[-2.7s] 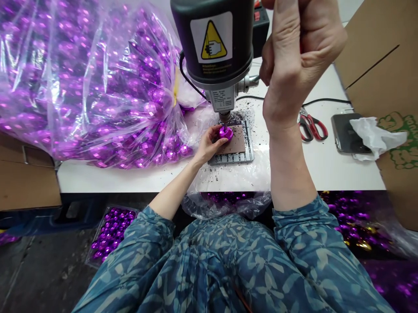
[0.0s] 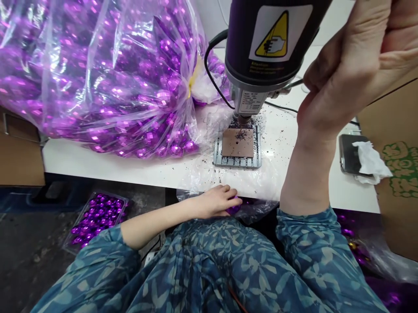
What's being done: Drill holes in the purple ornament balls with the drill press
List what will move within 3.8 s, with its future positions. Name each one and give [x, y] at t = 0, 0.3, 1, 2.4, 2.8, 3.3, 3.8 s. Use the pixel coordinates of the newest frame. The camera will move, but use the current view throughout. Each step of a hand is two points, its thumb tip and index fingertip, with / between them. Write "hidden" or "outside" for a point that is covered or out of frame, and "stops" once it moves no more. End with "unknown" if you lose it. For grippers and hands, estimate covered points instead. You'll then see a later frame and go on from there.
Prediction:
drill press feed lever: hidden hidden [301, 80] [302, 87] [301, 87] [297, 93] [294, 99]
purple ornament ball: hidden hidden [209, 104] [233, 137] [239, 138] stops
left hand: [232, 217]/[238, 205] [225, 157]/[227, 156] [214, 102]/[210, 98] [235, 147]/[231, 131] [239, 148]/[238, 131] [242, 148]/[238, 131] [243, 148]/[235, 134]

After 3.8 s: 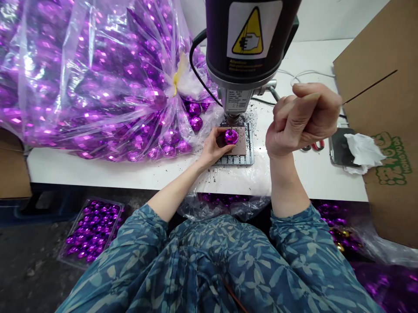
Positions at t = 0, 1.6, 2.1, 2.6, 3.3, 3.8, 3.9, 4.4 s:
drill press feed lever: [276, 95] [280, 79] [281, 81] [280, 82] [282, 83] [279, 88] [277, 90] [275, 95]
purple ornament ball: [197, 123] [196, 123] [203, 124] [225, 133] [232, 136] stops
left hand: [235, 146]/[227, 132] [200, 122]/[204, 117] [199, 119]/[198, 117] [227, 137]/[221, 127] [237, 145]/[230, 130] stops
right hand: [309, 98]/[290, 88] outside outside outside outside [339, 33]/[305, 30] [333, 51]/[300, 43] [313, 94]/[297, 83]

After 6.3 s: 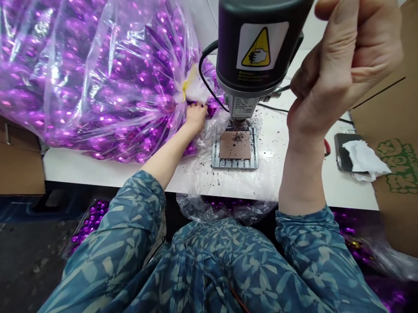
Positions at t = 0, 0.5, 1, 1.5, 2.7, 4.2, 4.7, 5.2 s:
drill press feed lever: [287, 88] [288, 91] [289, 93] [289, 93] [282, 102] [286, 90] stops
purple ornament ball: [199, 110] [217, 133] [232, 139] [238, 141] [237, 141] hidden hidden hidden
purple ornament ball: hidden hidden [202, 127] [202, 127] [202, 127] [201, 125] [204, 118] [228, 136]
left hand: [203, 116]/[207, 111] [213, 126]/[215, 128] [232, 141]/[228, 132] [239, 148]/[235, 133] [240, 148]/[235, 135] [206, 120]/[204, 120] [201, 112]/[199, 109] [229, 136]/[223, 131]
right hand: outside/[315, 12] [355, 5]/[316, 13] [358, 7]/[315, 15] [355, 12]/[311, 16] [306, 114]/[290, 102] outside/[315, 14] [350, 7]/[313, 13] [354, 6]/[303, 2]

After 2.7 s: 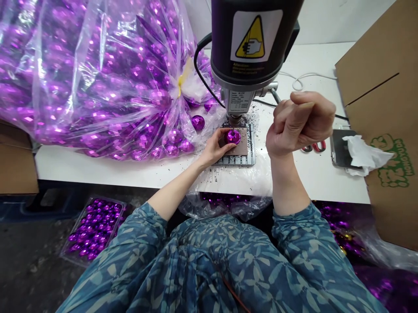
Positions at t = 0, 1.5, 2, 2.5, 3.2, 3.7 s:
drill press feed lever: [276, 96] [280, 83] [281, 84] [280, 85] [280, 86] [276, 93]
purple ornament ball: [198, 123] [197, 121] [200, 114] [225, 133] [233, 137] [233, 137]
left hand: [237, 144]/[231, 131] [202, 117]/[200, 117] [197, 108]/[195, 105] [226, 133]/[219, 128] [235, 146]/[231, 130] [236, 146]/[230, 131]
right hand: [300, 108]/[285, 97] outside/[308, 3] outside/[306, 2] outside outside/[309, 16] [324, 69]/[299, 59]

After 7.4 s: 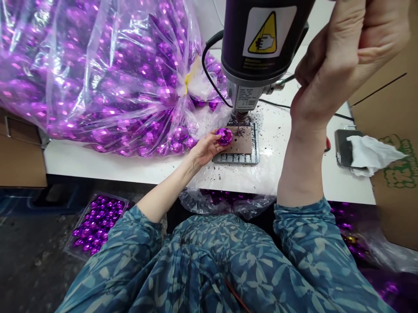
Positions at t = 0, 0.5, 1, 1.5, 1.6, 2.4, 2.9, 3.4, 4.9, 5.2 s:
drill press feed lever: [290, 78] [289, 80] [289, 82] [288, 85] [287, 86] [284, 92] [289, 82] [292, 73] stops
purple ornament ball: [224, 136] [230, 133] [237, 134] [238, 135] [237, 135] [238, 135] [238, 134] [228, 143] hidden hidden
left hand: [222, 133]/[221, 131] [231, 135]/[222, 125] [239, 142]/[232, 129] [241, 144]/[234, 130] [241, 144]/[234, 130] [242, 144]/[235, 130] [241, 144]/[235, 130] [234, 152]/[227, 138] unknown

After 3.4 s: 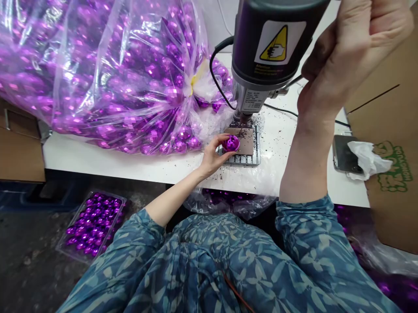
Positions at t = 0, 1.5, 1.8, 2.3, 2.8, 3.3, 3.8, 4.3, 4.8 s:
drill press feed lever: [297, 79] [299, 78] [299, 79] [298, 82] [297, 83] [297, 86] [296, 95] [294, 98] [289, 100]
purple ornament ball: hidden hidden [213, 123] [230, 133] [237, 135] stops
right hand: outside/[337, 1] outside/[328, 4] outside/[331, 5] outside/[345, 31] outside/[347, 25] outside/[330, 32] [345, 65]/[320, 58] [325, 98]/[307, 90] [307, 116]/[292, 104]

